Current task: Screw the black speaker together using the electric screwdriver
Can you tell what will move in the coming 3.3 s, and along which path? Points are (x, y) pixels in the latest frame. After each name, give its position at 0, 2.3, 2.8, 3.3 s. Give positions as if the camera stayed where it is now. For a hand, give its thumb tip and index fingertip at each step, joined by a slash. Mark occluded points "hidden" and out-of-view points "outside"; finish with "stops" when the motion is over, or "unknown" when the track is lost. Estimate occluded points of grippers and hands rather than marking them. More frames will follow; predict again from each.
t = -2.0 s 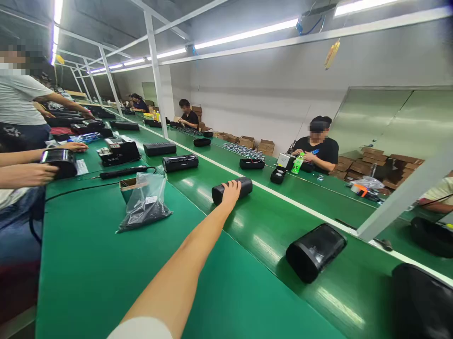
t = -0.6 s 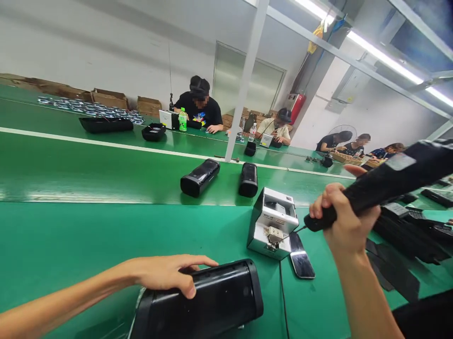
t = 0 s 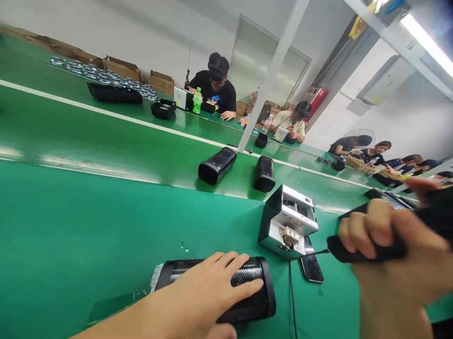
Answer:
black speaker: (216, 290) (209, 301) (210, 307) (217, 308)
black electric screwdriver: (400, 231) (382, 219) (357, 223) hidden
left hand: outside/(261, 287) (233, 318)/(261, 290) (250, 316)/(263, 301) (251, 317)/(264, 300)
right hand: (383, 209)/(397, 179) (384, 199)/(396, 197) (326, 208)/(343, 203) unknown

